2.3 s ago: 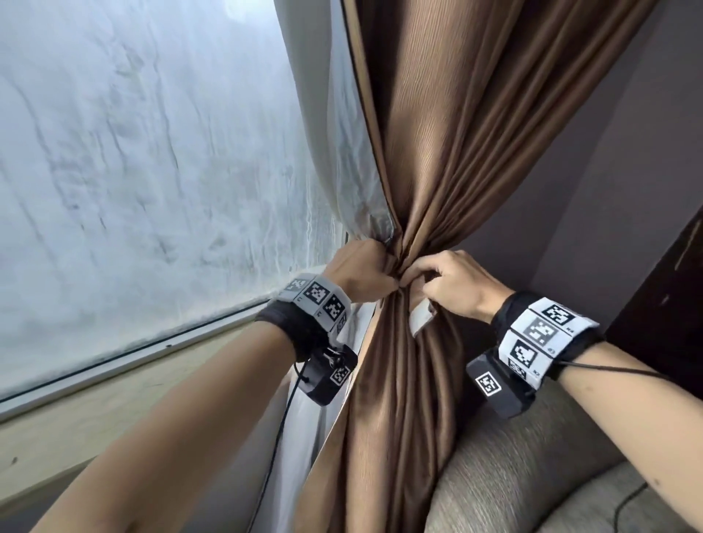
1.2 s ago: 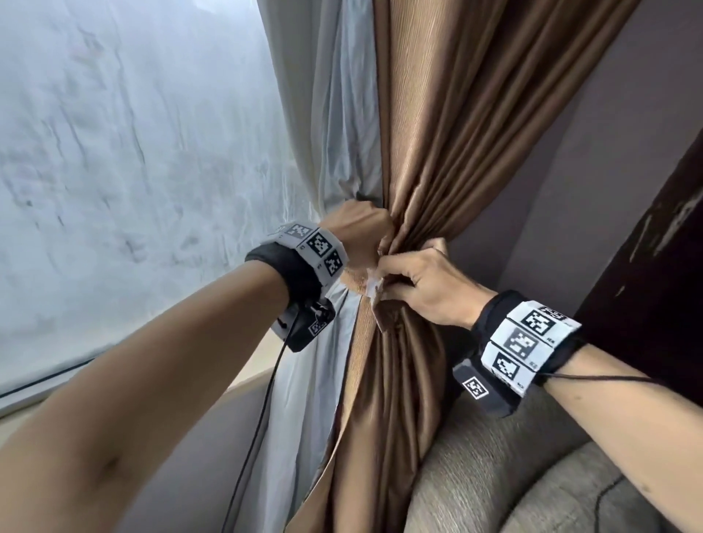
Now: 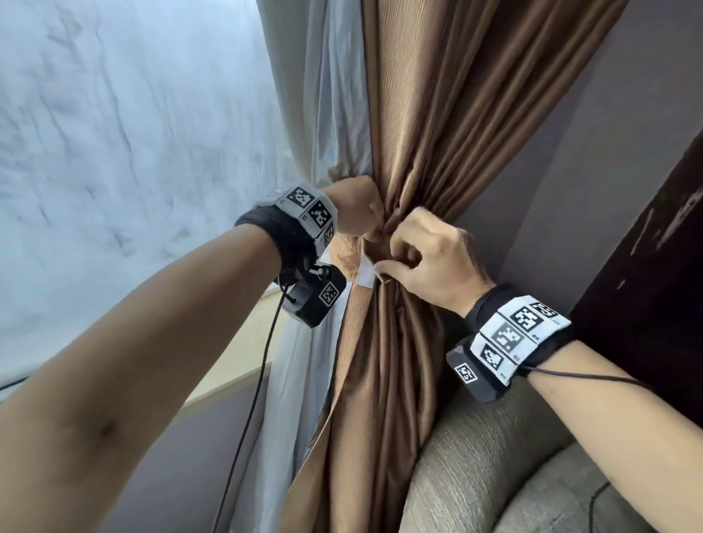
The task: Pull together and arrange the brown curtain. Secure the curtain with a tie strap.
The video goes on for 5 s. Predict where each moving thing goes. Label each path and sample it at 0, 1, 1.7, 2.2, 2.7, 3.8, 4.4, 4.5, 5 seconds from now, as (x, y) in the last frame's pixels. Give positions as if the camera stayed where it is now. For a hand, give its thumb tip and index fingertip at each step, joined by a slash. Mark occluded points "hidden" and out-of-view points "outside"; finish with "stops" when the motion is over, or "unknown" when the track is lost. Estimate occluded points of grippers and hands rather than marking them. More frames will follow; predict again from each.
brown curtain: (409, 198) (406, 195) (408, 205) (433, 202) hidden hidden hidden hidden hidden
brown tie strap: (376, 258) (375, 246) (381, 257) (404, 279) hidden hidden hidden hidden hidden
left hand: (376, 233)/(382, 227) (376, 238)/(382, 230) (378, 238)/(365, 224) (279, 276)/(271, 280) unknown
right hand: (372, 271)/(398, 257) (348, 256)/(377, 290) (352, 271)/(387, 302) (258, 294)/(279, 327) unknown

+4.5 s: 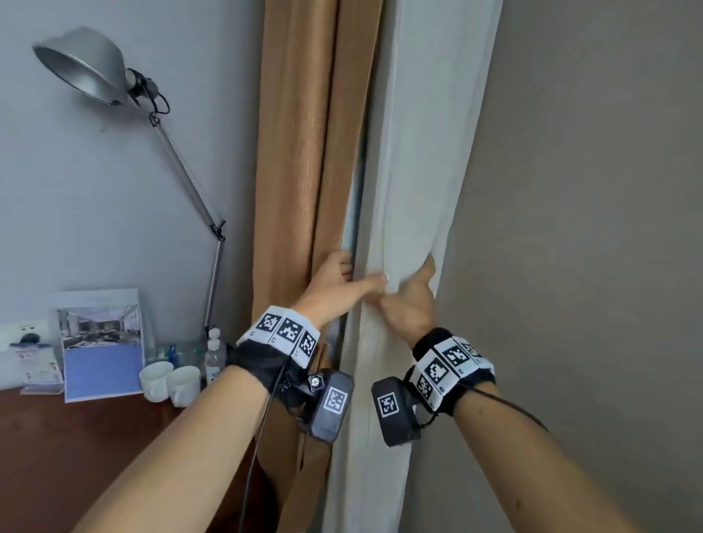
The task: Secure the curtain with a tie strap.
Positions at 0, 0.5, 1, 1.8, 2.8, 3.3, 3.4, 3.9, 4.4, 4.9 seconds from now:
white sheer curtain: (401, 231) (373, 228) (336, 244) (334, 266) (327, 277) (310, 280) (314, 276) (328, 284) (313, 275) (329, 297)
left hand: (387, 278)/(354, 253) (345, 231)/(343, 232) (341, 271)/(333, 254) (334, 286)/(330, 275) (305, 293)/(312, 288) (275, 293)/(288, 291) (298, 282)/(296, 274) (322, 307)/(317, 291) (309, 283)/(297, 277) (325, 332)/(323, 323)
right hand: (367, 284)/(424, 258) (355, 261)/(399, 242) (352, 247)/(345, 254) (358, 262)/(362, 249) (358, 292)/(353, 270) (332, 298)/(347, 285) (339, 299)/(340, 295) (333, 309)/(331, 304) (335, 289)/(341, 287) (338, 306)/(331, 288)

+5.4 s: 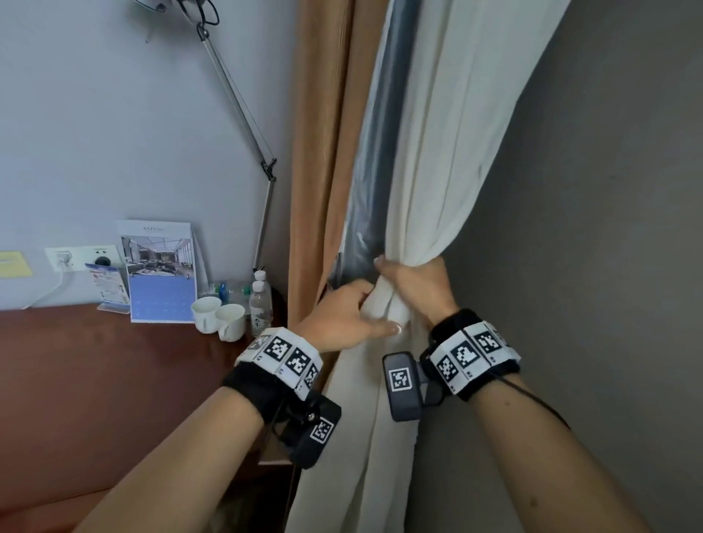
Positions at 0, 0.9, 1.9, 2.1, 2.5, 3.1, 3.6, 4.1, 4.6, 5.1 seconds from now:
white sheer curtain: (423, 242) (432, 248) (462, 233) (460, 234) (467, 243) (458, 246) (427, 251) (451, 249) (450, 242) (442, 244)
brown curtain: (319, 220) (296, 222) (342, 193) (338, 196) (345, 203) (336, 208) (314, 208) (338, 213) (330, 201) (332, 202)
left hand: (399, 327)/(388, 299) (338, 276)/(339, 272) (373, 235)/(358, 212) (397, 253)/(397, 237) (379, 247)/(382, 240) (360, 246)/(364, 253) (392, 283)/(387, 280) (343, 240)/(303, 209) (350, 247)/(332, 242) (385, 272)/(397, 260)
right hand: (376, 260)/(387, 253) (380, 262)/(388, 256) (404, 272)/(404, 267) (399, 285)/(399, 276) (411, 282)/(413, 272) (403, 279)/(407, 273) (367, 289)/(375, 269) (391, 280)/(402, 265) (390, 278)/(400, 266) (382, 282)/(386, 269)

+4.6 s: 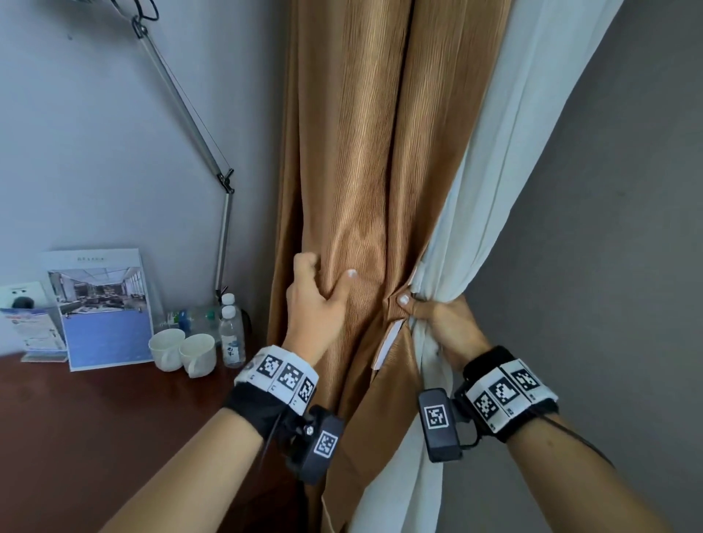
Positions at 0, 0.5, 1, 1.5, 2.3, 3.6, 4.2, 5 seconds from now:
white sheer curtain: (454, 258) (448, 262) (465, 259) (468, 255) (461, 259) (447, 253) (456, 250) (451, 241)
left hand: (352, 272)/(331, 268) (387, 293)/(397, 279) (359, 268)/(334, 251) (385, 260)/(374, 245) (396, 287)/(401, 308) (378, 248)/(363, 241) (376, 267)/(374, 287) (340, 252)/(309, 226)
right hand: (395, 300)/(402, 285) (389, 306)/(391, 291) (407, 294)/(414, 276) (416, 288)/(427, 274) (402, 301)/(404, 283) (384, 303)/(377, 288) (398, 283)/(404, 272) (388, 284)/(393, 271)

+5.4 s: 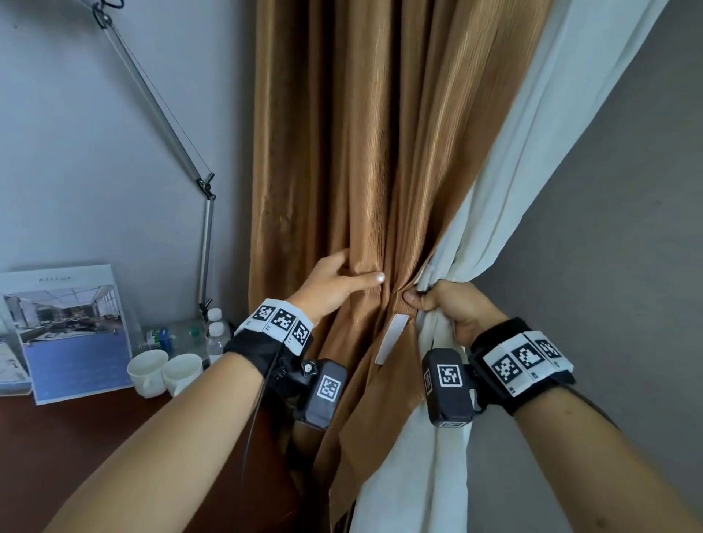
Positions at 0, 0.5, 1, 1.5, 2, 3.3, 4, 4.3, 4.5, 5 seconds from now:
white sheer curtain: (467, 251) (474, 267) (471, 264) (472, 260) (469, 248) (468, 246) (446, 249) (451, 246) (448, 248) (458, 247)
left hand: (383, 277)/(375, 260) (391, 278)/(391, 267) (389, 310)/(402, 307) (358, 266)/(349, 244) (339, 240)/(346, 243) (337, 245)/(302, 227) (367, 257)/(374, 263) (368, 252)/(393, 263) (367, 249)/(388, 259) (345, 224)/(350, 238)
right hand: (403, 302)/(400, 286) (407, 313)/(402, 305) (407, 304)/(404, 293) (406, 303)/(406, 289) (407, 286)/(409, 276) (401, 286)/(405, 274) (377, 286)/(380, 273) (387, 284)/(390, 272) (385, 283)/(387, 269) (393, 288)/(395, 268)

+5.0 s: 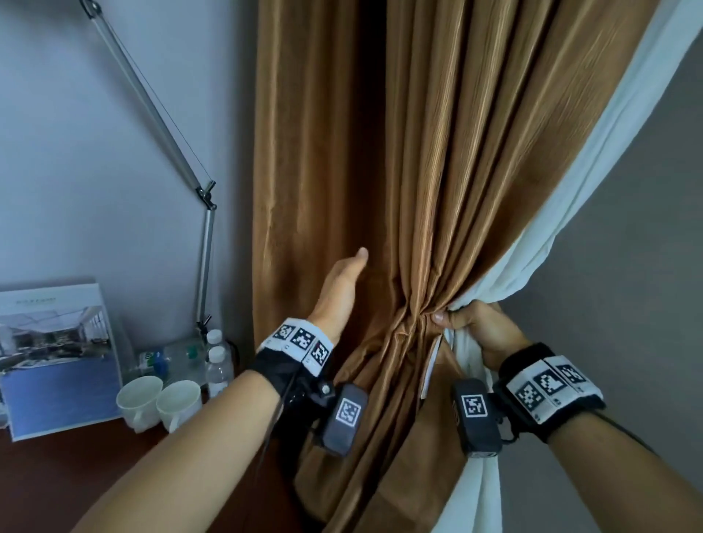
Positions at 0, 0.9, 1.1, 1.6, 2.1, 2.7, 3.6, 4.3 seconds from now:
white sheer curtain: (505, 275) (491, 268) (494, 274) (492, 266) (498, 266) (485, 262) (472, 267) (480, 271)
brown curtain: (406, 253) (389, 252) (393, 251) (390, 244) (400, 247) (391, 248) (383, 246) (384, 243)
left hand: (372, 246)/(373, 259) (421, 313)/(406, 280) (428, 331)/(425, 309) (438, 314)/(397, 284) (372, 240)/(341, 227) (376, 262)/(392, 276) (412, 310)/(389, 282) (392, 297)/(386, 269)
right hand: (427, 320)/(427, 296) (417, 311)/(414, 299) (418, 319)/(415, 302) (425, 316)/(419, 298) (420, 310)/(419, 287) (412, 301)/(412, 285) (404, 310)/(402, 299) (405, 310)/(406, 289)

